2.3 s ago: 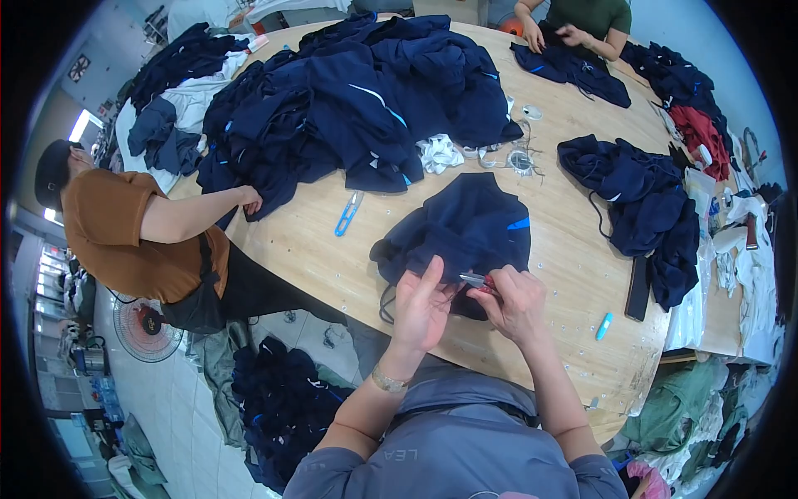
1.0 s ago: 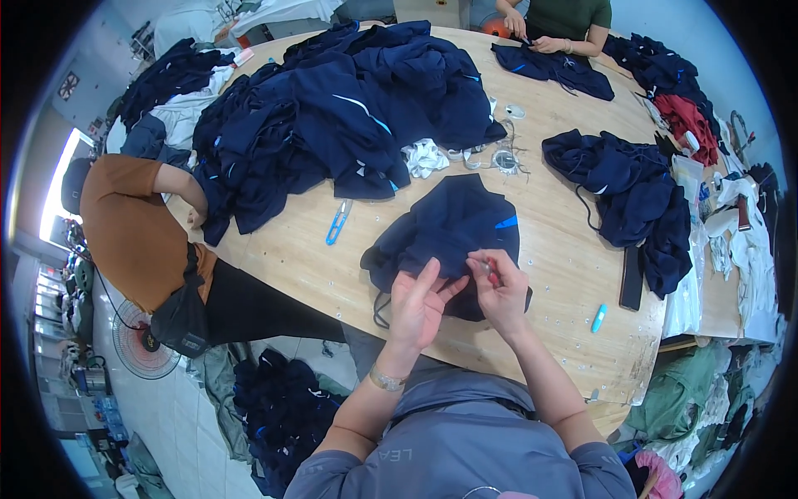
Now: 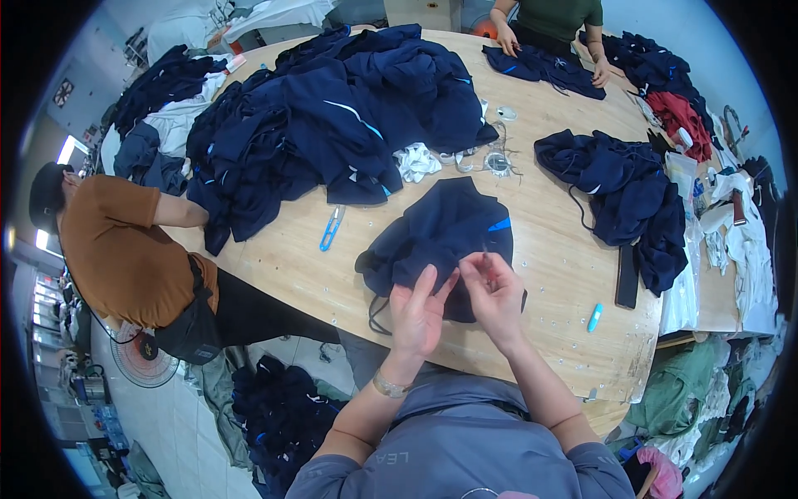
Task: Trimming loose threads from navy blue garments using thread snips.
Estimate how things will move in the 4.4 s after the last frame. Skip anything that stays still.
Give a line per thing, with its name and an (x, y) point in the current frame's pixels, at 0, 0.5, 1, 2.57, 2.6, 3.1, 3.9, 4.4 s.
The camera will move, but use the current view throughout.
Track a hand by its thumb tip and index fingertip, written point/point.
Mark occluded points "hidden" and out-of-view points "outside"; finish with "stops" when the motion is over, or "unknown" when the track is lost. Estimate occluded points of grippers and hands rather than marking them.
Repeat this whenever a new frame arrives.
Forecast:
red-handled thread snips: (486, 272) (500, 257) (479, 266) (473, 282) (473, 282) (485, 276) (477, 279) (471, 282)
right hand: (462, 266)/(464, 265) (473, 277)/(470, 284) (456, 280)/(461, 277) (459, 292)/(486, 285) (458, 292)/(485, 285) (467, 286)/(489, 283) (462, 290)/(488, 286) (460, 294)/(485, 286)

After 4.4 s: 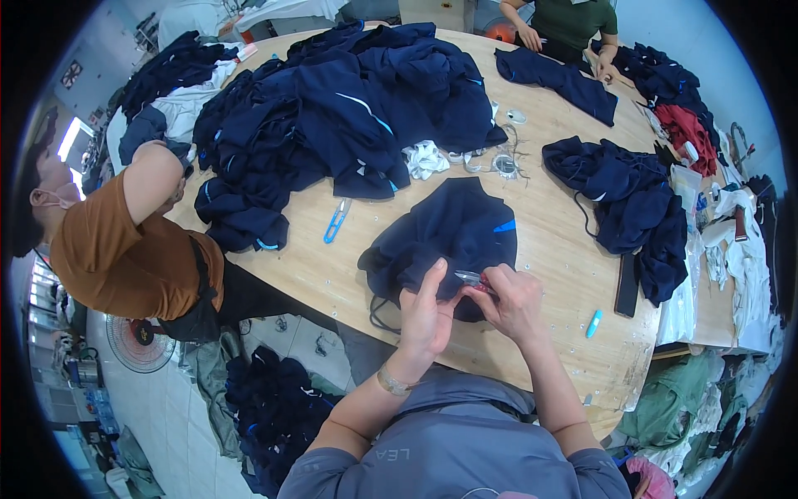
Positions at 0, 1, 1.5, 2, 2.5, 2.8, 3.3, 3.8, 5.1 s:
navy shorts with blue stripes: (443, 238) (442, 239) (442, 238) (442, 239) (442, 234) (436, 252) (441, 257) (434, 261) (446, 261)
red-handled thread snips: (475, 281) (487, 266) (474, 274) (471, 276) (477, 272) (509, 273) (524, 261) (521, 258) (490, 312)
left hand: (439, 263)/(439, 259) (419, 252)/(441, 247) (431, 262)/(437, 254) (429, 261)/(435, 252) (428, 260)/(441, 250) (458, 270)/(469, 267) (477, 275)/(465, 282) (469, 275)/(465, 279) (450, 304)/(460, 295)
right hand: (463, 292)/(488, 285) (466, 277)/(487, 276) (460, 283)/(481, 283) (462, 285)/(482, 281) (464, 281)/(484, 276) (488, 274)/(495, 261) (498, 273)/(508, 260) (500, 268)/(503, 252) (482, 317)/(487, 304)

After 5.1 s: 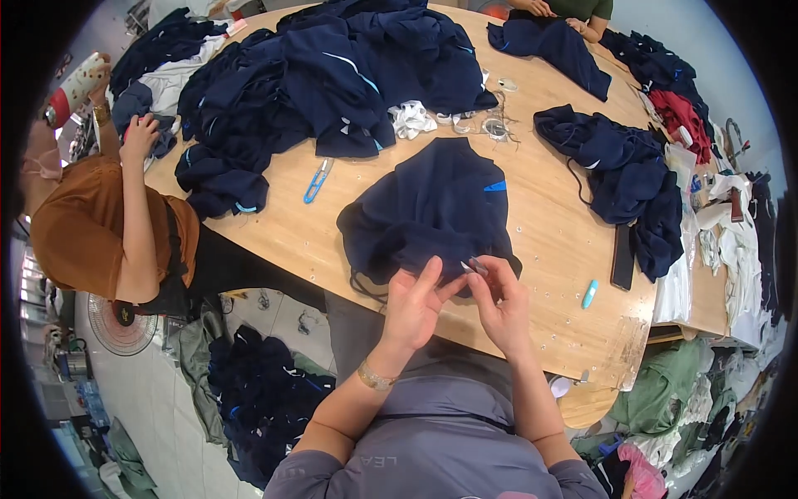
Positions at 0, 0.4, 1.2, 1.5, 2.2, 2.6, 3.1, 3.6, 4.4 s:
red-handled thread snips: (479, 271) (470, 278) (503, 274) (479, 287) (487, 279) (476, 281) (505, 267) (491, 263) (497, 281)
left hand: (435, 260)/(446, 250) (427, 262)/(443, 254) (435, 269)/(453, 261) (428, 266)/(451, 264) (431, 267)/(450, 264) (432, 266)/(450, 264) (429, 266)/(445, 260) (451, 297)/(443, 300) (441, 300)/(432, 299)
right hand: (471, 275)/(476, 262) (466, 283)/(471, 266) (491, 285)/(494, 276) (466, 298)/(485, 291) (475, 289)/(491, 285) (468, 292)/(484, 282) (488, 274)/(499, 274) (463, 283)/(491, 259) (485, 286)/(496, 275)

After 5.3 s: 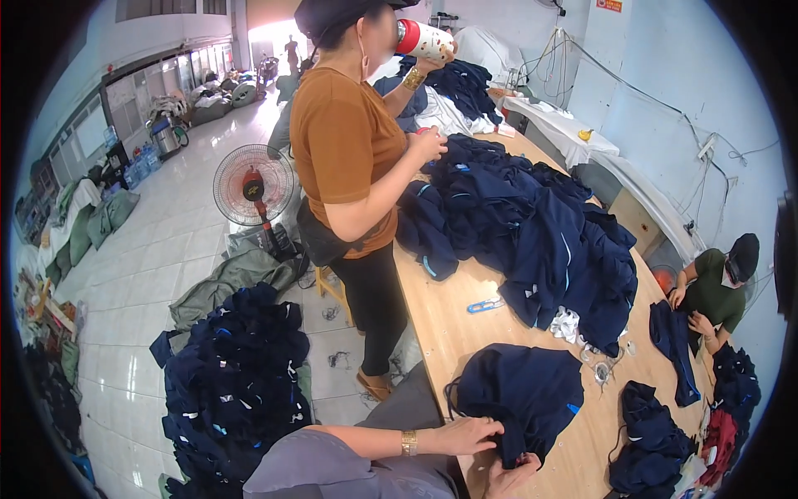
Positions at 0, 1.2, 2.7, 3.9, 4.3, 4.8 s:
navy shorts with blue stripes: (520, 394) (527, 403) (508, 425) (530, 419) (528, 421) (541, 423)
red-handled thread snips: (521, 462) (566, 463) (570, 466) (585, 430) (632, 484) (577, 445)
left hand: (495, 446)/(500, 432) (470, 399)/(478, 385) (521, 393)/(500, 380) (526, 417)/(528, 397) (518, 398)/(520, 388) (524, 410)/(537, 407)
right hand: (507, 452)/(525, 452) (542, 456)/(567, 452) (561, 454)/(573, 456) (562, 415)/(575, 426) (627, 464)/(629, 477) (542, 439)/(579, 429)

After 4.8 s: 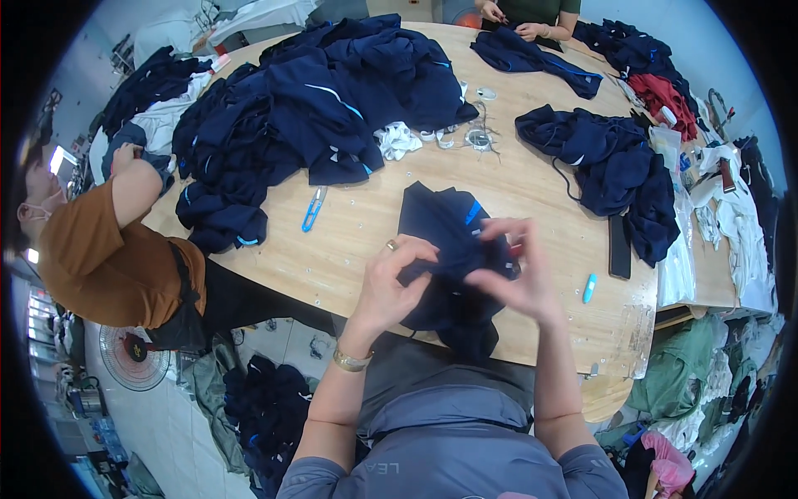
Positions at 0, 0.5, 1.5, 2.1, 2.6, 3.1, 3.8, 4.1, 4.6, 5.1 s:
navy shorts with blue stripes: (454, 264) (483, 261) (450, 248) (431, 243) (431, 250) (433, 245) (446, 250) (444, 253) (455, 256) (459, 260)
red-handled thread snips: (515, 249) (574, 228) (594, 258) (482, 233) (542, 222) (518, 205) (538, 226) (543, 236) (572, 250) (551, 259)
left hand: (424, 270)/(430, 257) (473, 287)/(468, 257) (397, 265)/(388, 259) (439, 293)/(427, 275) (382, 235)/(395, 228) (455, 262)/(448, 242) (409, 244)/(392, 230) (417, 286)/(397, 269) (382, 251)/(398, 244) (444, 262)/(433, 248)
right hand: (470, 279)/(498, 233) (535, 229)/(561, 222) (574, 259)/(586, 260) (480, 250)/(486, 235) (524, 239)/(525, 214) (495, 228)/(500, 207) (521, 235)/(537, 228) (526, 242)/(540, 237) (556, 248)/(567, 248) (535, 261)/(550, 259)

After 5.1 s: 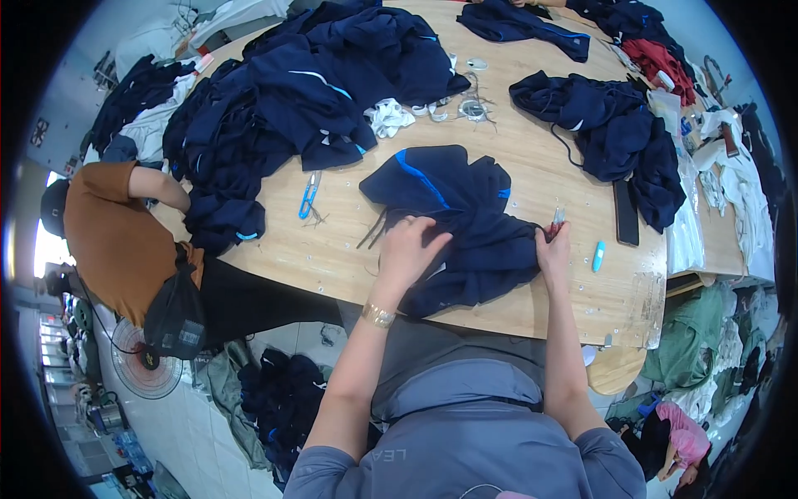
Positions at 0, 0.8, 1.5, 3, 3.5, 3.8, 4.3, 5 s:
navy shorts with blue stripes: (459, 233) (441, 228) (451, 222) (459, 201) (449, 197) (445, 198) (458, 199) (534, 210)
red-handled thread snips: (555, 226) (450, 229) (496, 199) (519, 249) (522, 245) (522, 250) (605, 204) (557, 45)
left hand: (443, 236)/(431, 223) (402, 279)/(386, 268) (415, 234)/(435, 229) (459, 220)/(440, 201) (438, 217)/(461, 222) (455, 210)/(471, 209) (376, 170)/(372, 171) (514, 242)/(506, 189)
right hand: (538, 229)/(553, 226) (431, 253)/(445, 230) (470, 206)/(490, 198) (482, 255)/(513, 256) (496, 235)/(526, 230) (501, 238)/(523, 236) (579, 197)/(602, 199) (534, 91)/(555, 69)

